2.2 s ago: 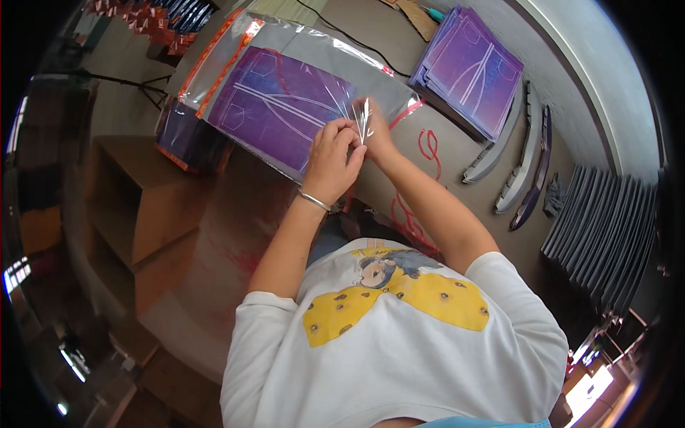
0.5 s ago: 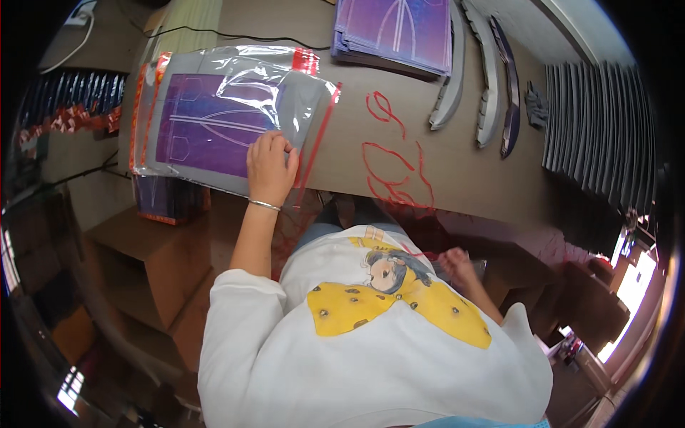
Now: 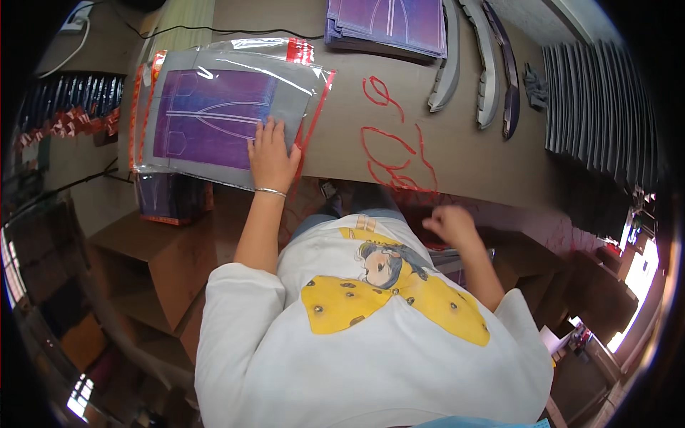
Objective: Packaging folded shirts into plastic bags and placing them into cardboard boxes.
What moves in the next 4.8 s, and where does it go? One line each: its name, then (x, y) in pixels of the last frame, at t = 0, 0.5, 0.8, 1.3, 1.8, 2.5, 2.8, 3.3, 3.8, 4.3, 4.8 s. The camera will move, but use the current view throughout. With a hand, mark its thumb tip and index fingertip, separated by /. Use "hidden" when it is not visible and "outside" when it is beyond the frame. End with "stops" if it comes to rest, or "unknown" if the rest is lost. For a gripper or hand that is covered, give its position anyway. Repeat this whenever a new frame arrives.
clear plastic bag with grey shirt: (230, 121) (222, 121) (221, 121) (221, 121) (219, 120) (215, 124) (209, 110) (556, 252) (471, 326) (457, 275) (478, 290)
purple paper trousers: (214, 118) (211, 120) (209, 119) (210, 117) (210, 117) (207, 120) (202, 103) hidden hidden hidden hidden
tangle of red plastic strips: (398, 160) (398, 160) (398, 160) (398, 160) (398, 160) (398, 160) (398, 160) (423, 182) (428, 184) hidden hidden
left hand: (293, 145)/(280, 122) (288, 151)/(282, 131) (288, 152)/(283, 131) (286, 151)/(281, 131) (293, 156)/(286, 134) (248, 197)/(234, 197) (221, 195)/(198, 197) (410, 194)/(435, 142) (407, 205)/(410, 203) (235, 259)/(237, 264) (276, 220)/(279, 219)
right hand: (427, 226)/(435, 223) (309, 126)/(307, 126) (330, 129)/(325, 125) (313, 124)/(306, 120) (421, 221)/(418, 218) (319, 57)/(322, 46) (282, 105)/(246, 103) (565, 318)/(570, 309) (450, 354)/(446, 351) (429, 285)/(427, 282) (572, 192)/(570, 184)

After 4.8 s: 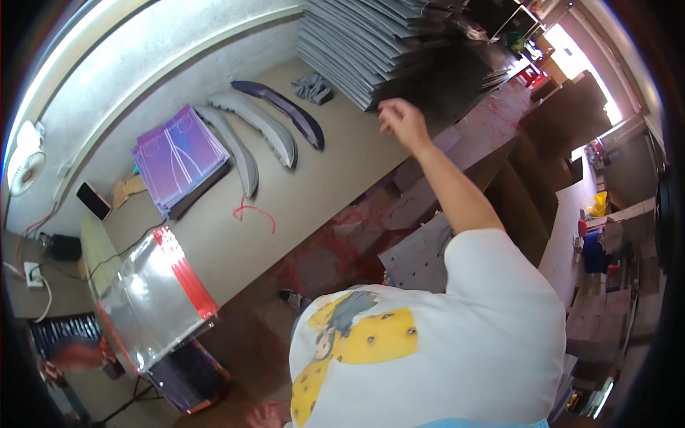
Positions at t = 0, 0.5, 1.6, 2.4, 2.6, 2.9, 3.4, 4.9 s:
grey folded paper shirt: hidden hidden (229, 179) (239, 184) (235, 180) (212, 220) (222, 249) (218, 249)
clear plastic bag with orange header: (153, 297) (153, 297) (153, 297) (155, 303) (156, 304) (151, 310) (149, 303) (144, 310)
left hand: (256, 349)/(261, 348) (242, 310)/(248, 312) (225, 354)/(232, 363) (188, 302)/(189, 308) (176, 310)/(175, 315) (175, 307)/(180, 305) (177, 304)/(181, 302) (180, 285)/(172, 281)
right hand: (386, 113)/(382, 110) (442, 1)/(443, 4) (295, 161)/(290, 163) (300, 160)/(298, 159) (297, 158)/(294, 153) (266, 198)/(263, 191) (251, 181)/(252, 177) (263, 226)/(261, 219)

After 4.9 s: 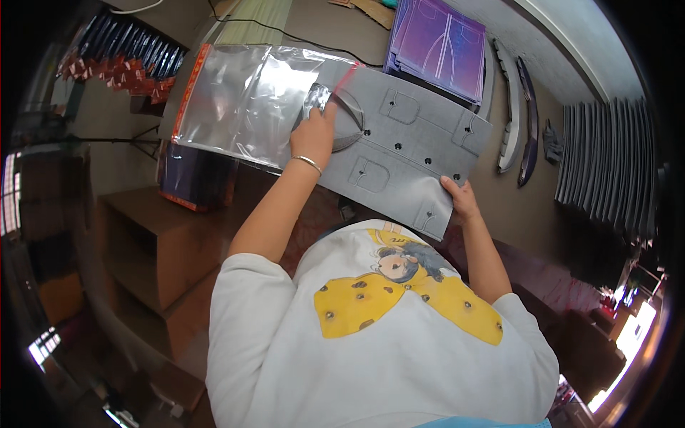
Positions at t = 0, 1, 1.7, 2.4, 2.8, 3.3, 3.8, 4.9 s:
grey folded paper shirt: (391, 144) (373, 135) (359, 130) (309, 75) (285, 114) (277, 115) stops
clear plastic bag with orange header: (260, 107) (267, 102) (295, 107) (318, 65) (291, 109) (282, 116) (275, 107) (277, 120)
purple paper trousers: (441, 48) (441, 48) (441, 48) (441, 48) (441, 48) (440, 46) (415, 132) (265, 131)
left hand: (324, 128)/(322, 117) (337, 125)/(342, 102) (372, 135)/(382, 106) (434, 180)/(454, 143) (345, 149)/(329, 122) (329, 144)/(320, 145) (332, 122)/(323, 124) (344, 150)/(336, 148)
right hand: (444, 179)/(442, 168) (438, 155)/(432, 148) (430, 151)/(424, 145) (372, 120)/(365, 104) (366, 119)/(358, 106) (493, 76)/(493, 75) (471, 149)/(463, 148) (343, 129)/(334, 114)

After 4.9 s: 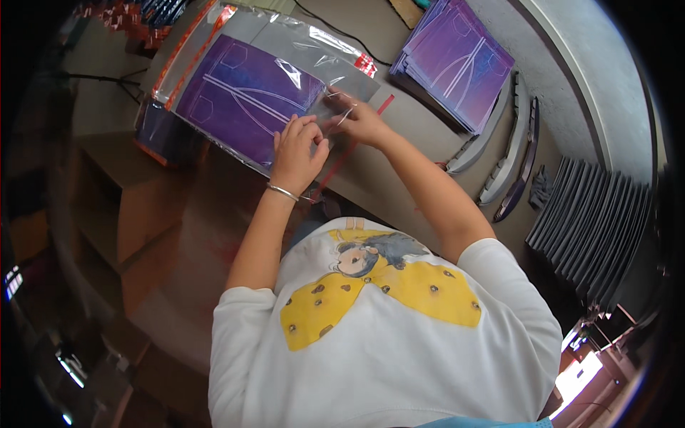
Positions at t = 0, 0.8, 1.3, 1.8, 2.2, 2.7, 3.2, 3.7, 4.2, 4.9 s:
grey folded paper shirt: (262, 96) (267, 102) (267, 102) (258, 106) (324, 86) (470, 339) (400, 355) (407, 340) (435, 333) (438, 341)
clear plastic bag with orange header: (262, 96) (269, 100) (266, 102) (250, 108) (596, 233) (467, 327) (400, 355) (405, 339) (442, 336) (438, 341)
purple paper trousers: (248, 104) (255, 92) (251, 92) (240, 95) (346, 72) (384, 287) (388, 326) (389, 340) (421, 328) (416, 335)
left hand: (325, 144)/(317, 140) (321, 169)/(321, 150) (275, 189)/(267, 195) (266, 187)/(250, 178) (264, 178)/(265, 135) (404, 190)/(407, 184) (418, 213)/(423, 207) (435, 238)/(437, 230) (441, 263)/(443, 254) (441, 273)/(445, 265)
right hand: (331, 120)/(326, 102) (419, 250)/(421, 246) (366, 130)/(363, 114) (312, 197)/(292, 172) (359, 108)/(338, 85) (431, 377)/(431, 377) (368, 371)/(367, 368) (419, 366)/(415, 363) (400, 284)/(404, 275) (388, 297)/(388, 291)

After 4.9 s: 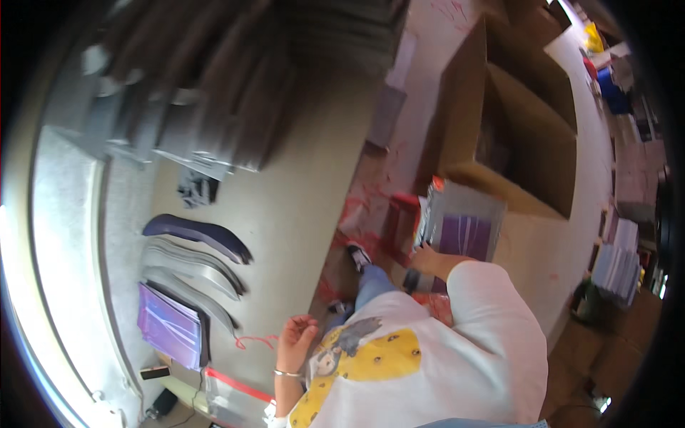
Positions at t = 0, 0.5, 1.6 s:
grey folded paper shirt: hidden (81, 66) (254, 332)
clear plastic bag with orange header: (238, 401) (238, 401) (241, 416)
left hand: (314, 329)/(309, 318) (298, 325)/(289, 312) (236, 384)/(237, 381)
right hand: (417, 266)/(412, 264) outside (253, 296)/(243, 288)

